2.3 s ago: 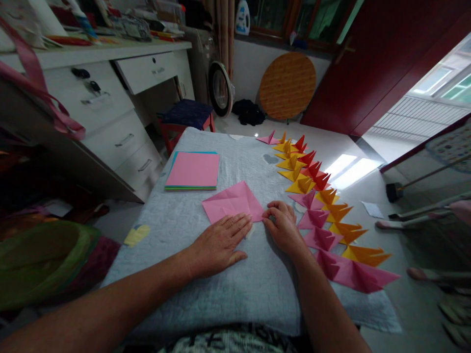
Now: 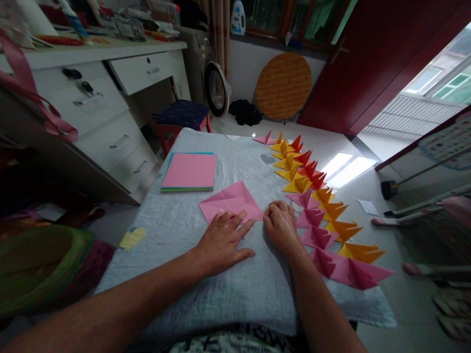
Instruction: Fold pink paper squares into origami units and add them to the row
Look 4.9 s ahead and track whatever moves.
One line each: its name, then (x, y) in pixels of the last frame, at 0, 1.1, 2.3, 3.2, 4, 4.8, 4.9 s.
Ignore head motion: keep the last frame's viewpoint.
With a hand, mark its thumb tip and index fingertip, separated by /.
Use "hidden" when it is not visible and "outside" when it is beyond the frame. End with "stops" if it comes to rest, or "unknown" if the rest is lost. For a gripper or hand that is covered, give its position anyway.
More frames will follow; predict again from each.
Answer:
left hand: (254, 254)/(255, 221) (254, 253)/(254, 222) (220, 239)/(222, 214) (214, 264)/(215, 234) (211, 262)/(214, 233) (210, 208)/(222, 197) (212, 208)/(223, 205)
right hand: (267, 215)/(265, 216) (274, 218)/(271, 192) (241, 230)/(235, 224) (241, 229)/(236, 226) (251, 230)/(249, 226) (261, 222)/(257, 204) (262, 222)/(257, 205)

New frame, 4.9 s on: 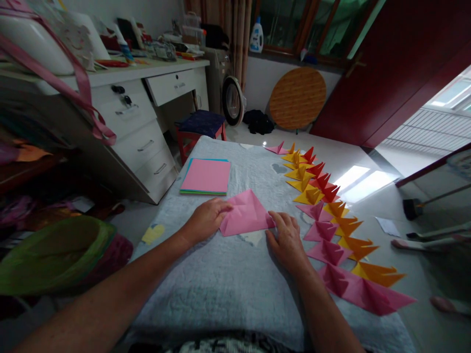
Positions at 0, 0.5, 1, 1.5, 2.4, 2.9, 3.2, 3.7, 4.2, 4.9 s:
partly folded pink paper: (245, 214) (257, 204) (251, 201) (243, 213) stops
left hand: (225, 213)/(235, 210) (231, 225)/(249, 208) (222, 219)/(240, 209) (232, 236)/(241, 235) (236, 224)/(231, 229) (233, 224)/(230, 227) (232, 223)/(229, 226) (231, 217)/(226, 221) stops
right hand: (272, 230)/(268, 213) (268, 232)/(261, 206) (273, 232)/(258, 222) (269, 232)/(260, 225) (263, 229)/(257, 227) (263, 227)/(259, 229) (265, 226)/(263, 229) stops

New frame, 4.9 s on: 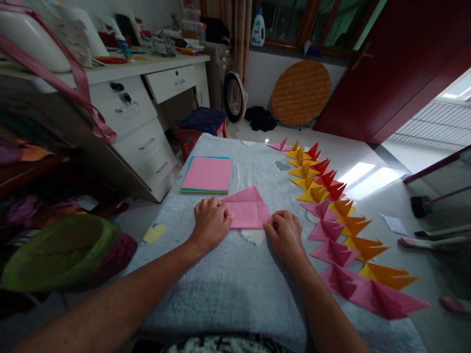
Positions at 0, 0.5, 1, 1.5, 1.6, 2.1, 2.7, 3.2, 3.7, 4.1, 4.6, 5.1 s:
left hand: (231, 214)/(227, 218) (231, 214)/(227, 216) (234, 215)/(234, 216) (251, 259)/(253, 226) (252, 263)/(252, 227) (251, 260)/(253, 230) (256, 271)/(260, 232) (259, 268)/(261, 231) (262, 264)/(262, 229) stops
right hand: (267, 223)/(269, 229) (267, 224)/(268, 229) (267, 223)/(269, 229) (268, 223)/(269, 229) (268, 222)/(269, 229) (269, 223)/(270, 229) (271, 223)/(271, 228) (273, 223)/(273, 227) (279, 225)/(277, 219) (277, 228)/(276, 219) (276, 227)/(273, 227) (277, 224)/(274, 226)

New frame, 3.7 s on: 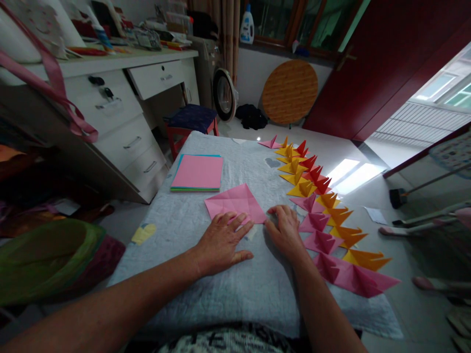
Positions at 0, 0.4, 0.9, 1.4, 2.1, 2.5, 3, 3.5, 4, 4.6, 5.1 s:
left hand: (254, 257)/(254, 223) (253, 257)/(254, 223) (252, 257)/(256, 226) (252, 257)/(255, 226) (252, 258)/(255, 226) (252, 258)/(254, 224) (250, 257)/(253, 225) (236, 263)/(238, 228) (220, 259)/(218, 232) (212, 210)/(216, 197) (219, 211)/(228, 210)
right hand: (270, 219)/(268, 214) (268, 222)/(267, 214) (267, 221)/(264, 221) (268, 218)/(265, 221) (262, 220)/(265, 222) (268, 219)/(266, 218) (269, 222)/(260, 221) (253, 231)/(241, 229) (241, 233)/(237, 226) (258, 222)/(254, 214) (257, 227)/(250, 208)

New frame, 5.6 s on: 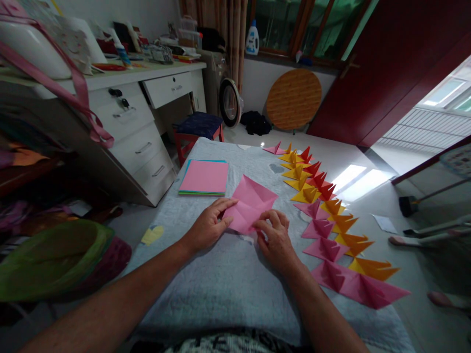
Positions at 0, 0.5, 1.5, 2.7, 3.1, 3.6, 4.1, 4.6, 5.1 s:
left hand: (233, 217)/(240, 203) (221, 222)/(237, 204) (234, 229)/(232, 232) (225, 216)/(226, 220) (226, 215)/(225, 219) stops
right hand: (262, 231)/(251, 225) (271, 227)/(263, 227) (256, 237)/(254, 239) (258, 220)/(258, 225) (258, 223)/(257, 213) (260, 220)/(259, 211) (262, 219)/(262, 209) (263, 218)/(263, 210) (263, 218)/(260, 216)

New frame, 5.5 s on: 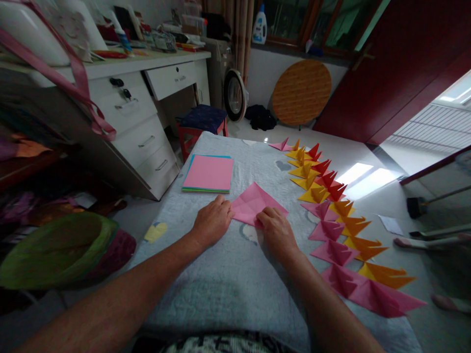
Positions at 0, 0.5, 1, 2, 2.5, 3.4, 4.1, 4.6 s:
left hand: (232, 211)/(228, 215) (232, 212)/(226, 215) (227, 210)/(222, 214) (223, 215)/(225, 215) (223, 213)/(224, 214) (220, 212)/(223, 214) (237, 242)/(236, 218) (234, 241)/(229, 216)
right hand: (261, 221)/(257, 227) (244, 215)/(251, 216) (244, 219)/(240, 221) (238, 218)/(239, 214) (240, 213)/(242, 216) stops

